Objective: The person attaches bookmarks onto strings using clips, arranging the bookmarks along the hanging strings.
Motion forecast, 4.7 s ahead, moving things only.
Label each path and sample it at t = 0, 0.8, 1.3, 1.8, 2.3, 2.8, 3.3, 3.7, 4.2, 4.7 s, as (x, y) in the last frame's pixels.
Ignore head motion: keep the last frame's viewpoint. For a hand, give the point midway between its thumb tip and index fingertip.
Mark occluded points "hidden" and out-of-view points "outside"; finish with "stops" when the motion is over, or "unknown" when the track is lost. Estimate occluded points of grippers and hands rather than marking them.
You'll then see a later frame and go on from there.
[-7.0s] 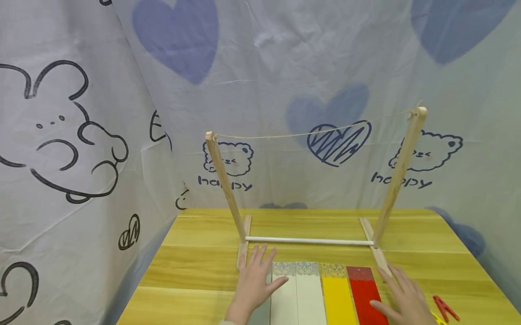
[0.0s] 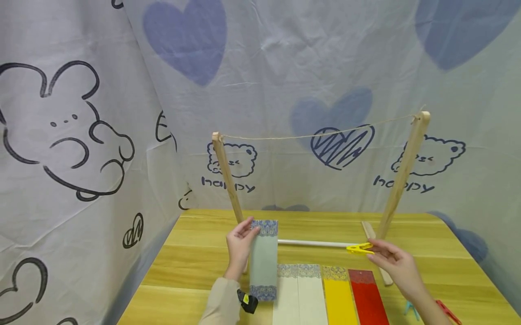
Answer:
pale green bookmark with patterned ends: (264, 260) (265, 243) (264, 235) (257, 224) (257, 218) (257, 214) (255, 209) (254, 205) (251, 196) (249, 193)
yellow clothespin: (360, 248) (346, 215) (335, 197) (319, 179) (303, 157) (286, 139) (268, 132) (262, 132) (258, 132) (251, 140)
left hand: (254, 219) (249, 206) (247, 198) (241, 189) (239, 183) (238, 179) (234, 174) (231, 171) (230, 164) (228, 160)
right hand: (362, 243) (348, 212) (338, 195) (321, 177) (308, 155) (291, 139) (272, 131) (267, 130) (263, 130) (257, 136)

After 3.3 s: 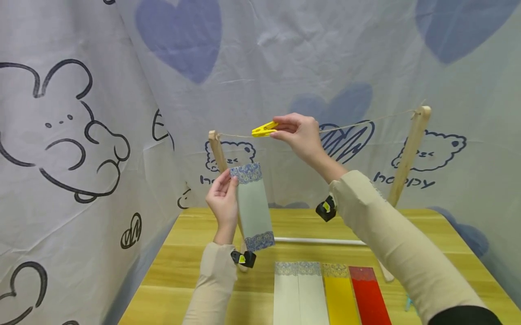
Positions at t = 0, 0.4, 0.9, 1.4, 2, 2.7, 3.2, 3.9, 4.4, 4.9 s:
pale green bookmark with patterned ends: (254, 208) (253, 204) (250, 195) (248, 192) (246, 192) (244, 189) (242, 188) (248, 185) stops
yellow clothespin: (265, 130) (260, 130) (256, 130) (249, 138) (248, 141) (248, 146) stops
left hand: (233, 173) (229, 170) (228, 163) (226, 159) (225, 158) (227, 157) (226, 157) (227, 162) (229, 167) (236, 178)
right hand: (270, 129) (265, 127) (261, 128) (255, 134) (255, 136) (253, 142) (249, 137) (265, 134) (282, 135) (305, 144)

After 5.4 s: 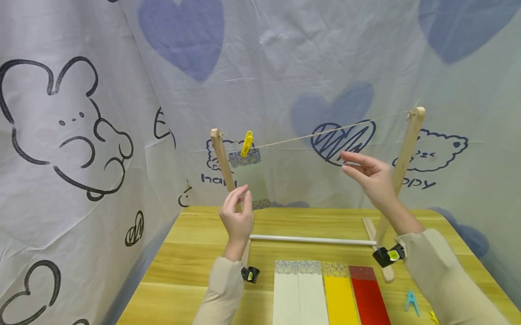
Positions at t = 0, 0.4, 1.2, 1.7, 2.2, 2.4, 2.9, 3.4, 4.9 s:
left hand: (247, 188) (253, 199) (268, 221) (275, 233) (282, 241) (287, 247) (289, 260) (288, 268) (288, 269)
right hand: (338, 162) (354, 179) (385, 224) (394, 248) (393, 262) (393, 266) (396, 276) (401, 285) unknown

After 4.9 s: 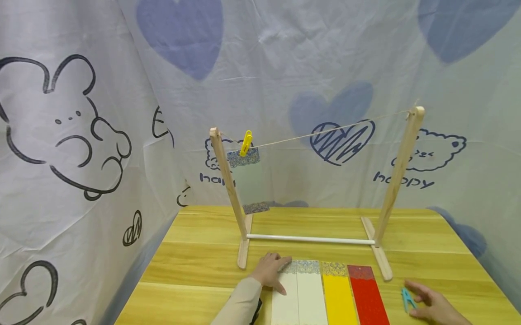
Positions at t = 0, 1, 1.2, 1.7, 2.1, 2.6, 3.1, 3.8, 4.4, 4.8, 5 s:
light blue clothespin: hidden (407, 299) (407, 299) (408, 296) (408, 293) (408, 292) (410, 291) (410, 290) (408, 285) stops
left hand: (287, 269) (284, 269) (283, 269) (283, 269) (284, 268) (285, 266) (284, 267) (280, 257) (279, 253) stops

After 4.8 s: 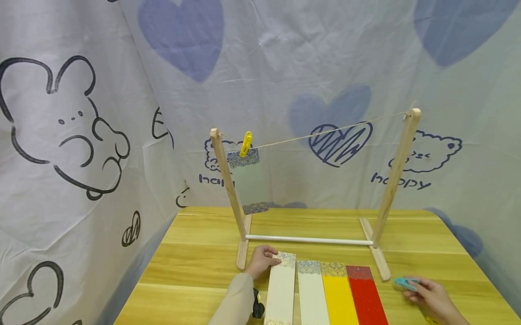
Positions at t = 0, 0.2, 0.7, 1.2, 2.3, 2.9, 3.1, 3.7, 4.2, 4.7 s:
cream bookmark with patterned ends: (281, 292) (281, 291) (281, 289) (283, 285) (293, 262) (294, 239) (293, 235) (290, 225) (287, 217) (281, 207)
light blue clothespin: (405, 284) (405, 284) (407, 274) (401, 266) (381, 238) (373, 216) (370, 205) (352, 182) (335, 164) (319, 148)
left hand: (277, 253) (276, 253) (275, 250) (277, 241) (283, 220) (281, 200) (279, 196) (274, 188) (268, 181) (264, 175)
right hand: (396, 273) (397, 272) (399, 269) (394, 263) (376, 228) (371, 210) (364, 198) (348, 176) (333, 158) (319, 144)

